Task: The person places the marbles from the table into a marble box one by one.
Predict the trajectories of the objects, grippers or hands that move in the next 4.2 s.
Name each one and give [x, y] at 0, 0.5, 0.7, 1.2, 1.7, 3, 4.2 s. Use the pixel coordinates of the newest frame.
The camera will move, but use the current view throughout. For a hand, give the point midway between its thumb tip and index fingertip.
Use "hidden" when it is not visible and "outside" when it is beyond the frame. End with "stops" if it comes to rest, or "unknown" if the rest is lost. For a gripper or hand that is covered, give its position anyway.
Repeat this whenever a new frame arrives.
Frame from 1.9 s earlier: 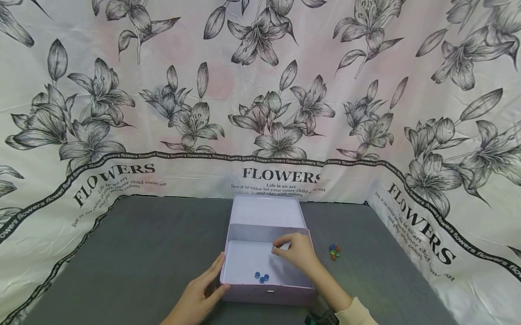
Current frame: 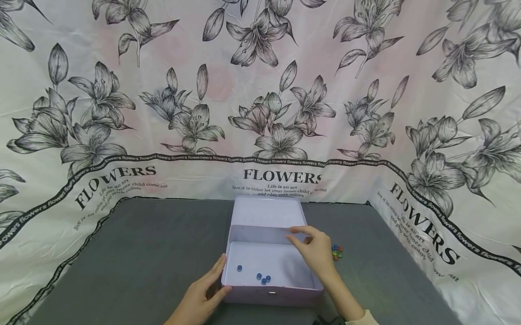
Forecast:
red marble: [335, 259] hidden hidden hidden hidden hidden [319, 238]
right hand: [292, 232] [317, 234] [327, 234] [337, 243] [339, 252] [336, 251] [324, 236]

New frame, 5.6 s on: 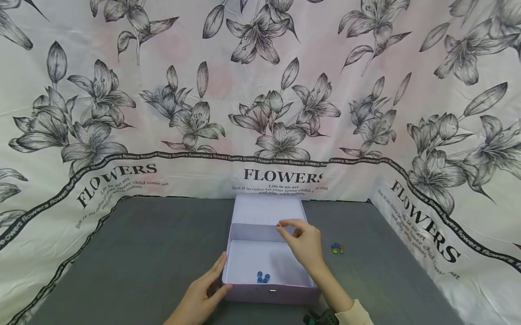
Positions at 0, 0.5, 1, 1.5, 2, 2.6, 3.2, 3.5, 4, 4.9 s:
red marble: [278, 225] [272, 242] [275, 262] [259, 272] [259, 272] [259, 272] hidden hidden hidden hidden
right hand: [282, 225] [278, 242] [279, 256] [279, 253] [287, 237] [311, 231] [335, 237] [338, 241] [337, 247] [337, 249]

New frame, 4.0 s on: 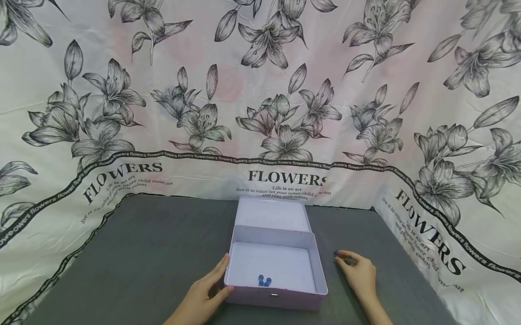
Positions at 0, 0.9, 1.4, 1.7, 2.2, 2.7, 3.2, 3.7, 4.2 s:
yellow marble: [337, 257] [336, 256] [335, 254] [334, 247] [330, 240] [312, 234] [294, 224] [283, 217] [272, 225]
right hand: [340, 253] [339, 255] [339, 253] [338, 247] [334, 241] [318, 236] [300, 227] [289, 221] [279, 229]

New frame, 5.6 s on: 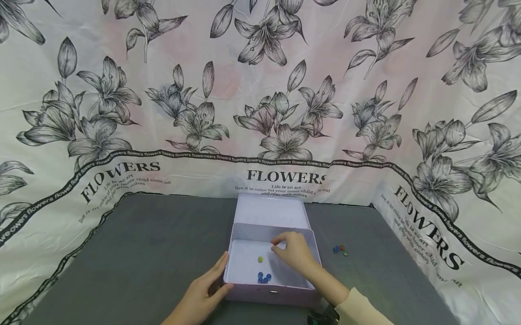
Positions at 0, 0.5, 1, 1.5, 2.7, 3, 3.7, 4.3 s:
blue marble: [335, 249] [335, 249] [335, 249] [335, 249] [335, 249] [335, 249] [328, 235] [301, 228]
right hand: [276, 245] [281, 231] [307, 229] [340, 236] [339, 247] [338, 247] [330, 235] [304, 228]

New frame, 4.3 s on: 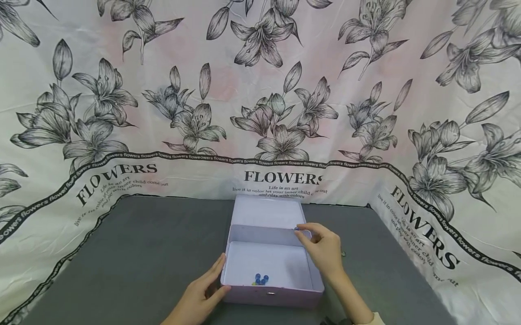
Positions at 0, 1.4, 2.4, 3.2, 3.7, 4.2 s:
blue marble: [296, 228] [270, 259] [253, 276] stops
right hand: [301, 229] [277, 255] [281, 239] [321, 235] [345, 239] [350, 245]

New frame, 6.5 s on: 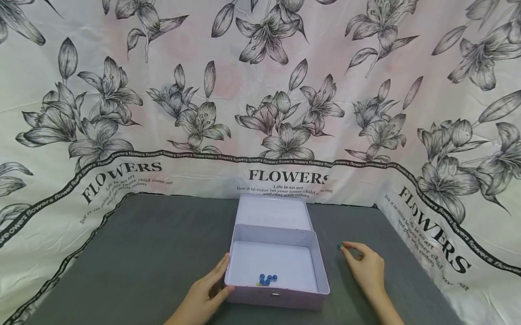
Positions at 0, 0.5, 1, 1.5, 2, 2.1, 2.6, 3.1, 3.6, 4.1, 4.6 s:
green marble: [342, 245] [331, 230] [317, 223] [293, 222] [281, 240] [278, 245] [278, 259] [260, 268] [260, 268] [260, 268] hidden
red marble: [345, 249] [345, 249] [345, 249] [345, 249] [345, 249] [345, 249] [345, 249] [345, 249] [345, 248] [345, 248] [339, 237]
right hand: [345, 244] [334, 230] [320, 224] [298, 223] [285, 240] [283, 243] [283, 257] [288, 238] [329, 229] [346, 246] [347, 245]

